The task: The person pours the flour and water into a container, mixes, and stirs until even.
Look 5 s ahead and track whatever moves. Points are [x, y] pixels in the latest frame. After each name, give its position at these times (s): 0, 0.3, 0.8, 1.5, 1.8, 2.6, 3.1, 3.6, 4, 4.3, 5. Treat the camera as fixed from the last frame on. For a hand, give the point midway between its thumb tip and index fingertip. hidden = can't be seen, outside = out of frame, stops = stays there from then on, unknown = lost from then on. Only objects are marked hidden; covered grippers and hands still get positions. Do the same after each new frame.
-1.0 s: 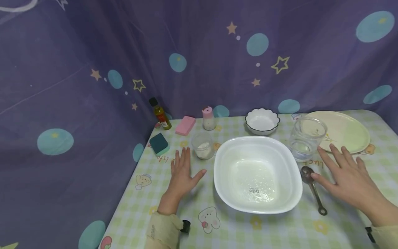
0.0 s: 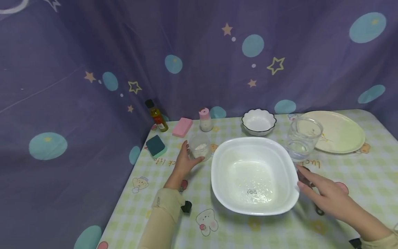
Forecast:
small clear plastic flour cup: [200, 147] [200, 146] [200, 145] [194, 141] [194, 138] [217, 142] [238, 153] [245, 157] stops
left hand: [190, 148] [192, 147] [195, 146] [189, 142] [190, 139] [213, 143] [231, 153] [238, 154] stops

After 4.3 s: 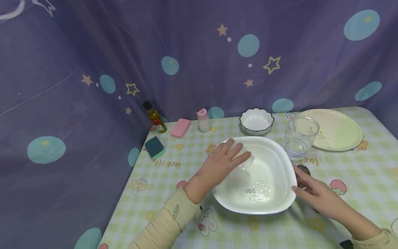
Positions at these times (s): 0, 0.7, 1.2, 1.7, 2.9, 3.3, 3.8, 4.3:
small clear plastic flour cup: [243, 160] [241, 159] [244, 162] [237, 158] [204, 137] [196, 135] [194, 143] [195, 146]
left hand: [237, 156] [235, 155] [237, 158] [230, 157] [198, 134] [190, 135] [189, 144] [189, 146]

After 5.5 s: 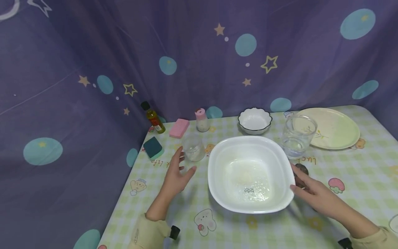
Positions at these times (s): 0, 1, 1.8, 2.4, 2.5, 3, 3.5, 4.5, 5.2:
large clear water glass: [298, 136] [298, 136] [298, 136] [298, 136] [298, 136] [299, 136] [299, 136] [301, 134] [304, 128]
left hand: [185, 156] [212, 182] stops
right hand: [285, 174] [287, 171] [310, 148] [306, 138] [305, 137] [296, 136] [293, 135] [294, 133] [298, 129]

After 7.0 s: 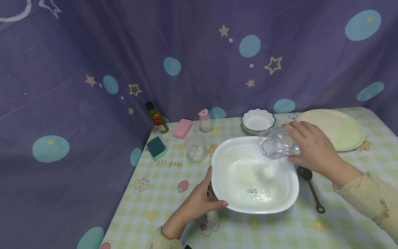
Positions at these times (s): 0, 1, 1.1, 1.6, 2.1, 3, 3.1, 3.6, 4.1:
large clear water glass: [280, 143] [277, 144] [276, 144] [275, 144] [276, 143] [278, 140] [280, 139] [291, 129] [304, 127]
right hand: [282, 142] [279, 142] [279, 142] [278, 142] [279, 141] [281, 139] [282, 138] [290, 131] [299, 129]

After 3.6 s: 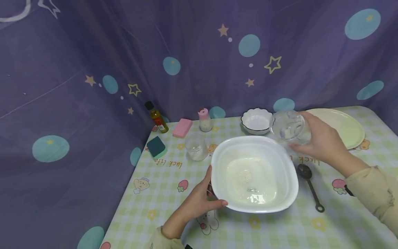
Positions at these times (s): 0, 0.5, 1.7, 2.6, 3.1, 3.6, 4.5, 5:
large clear water glass: [290, 128] [303, 127] [302, 136] [305, 137] stops
right hand: [290, 131] [298, 128] [296, 136] [311, 140] [316, 156] [311, 181] [312, 203] [313, 204]

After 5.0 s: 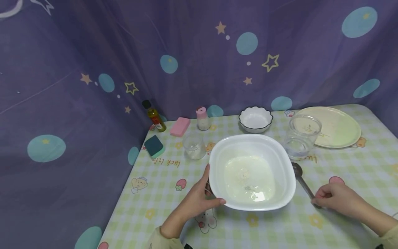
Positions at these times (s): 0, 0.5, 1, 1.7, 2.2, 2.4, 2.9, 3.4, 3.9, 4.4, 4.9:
dark metal spoon: [303, 182] [307, 181] [322, 169] [294, 153] [268, 162] [263, 163] [253, 169] [249, 164] [261, 155] [276, 162] [267, 179]
right hand: [310, 201] [317, 196] [334, 186] [314, 159] [280, 158] [271, 159] [258, 164] [255, 159] [266, 155] [280, 158] [272, 171]

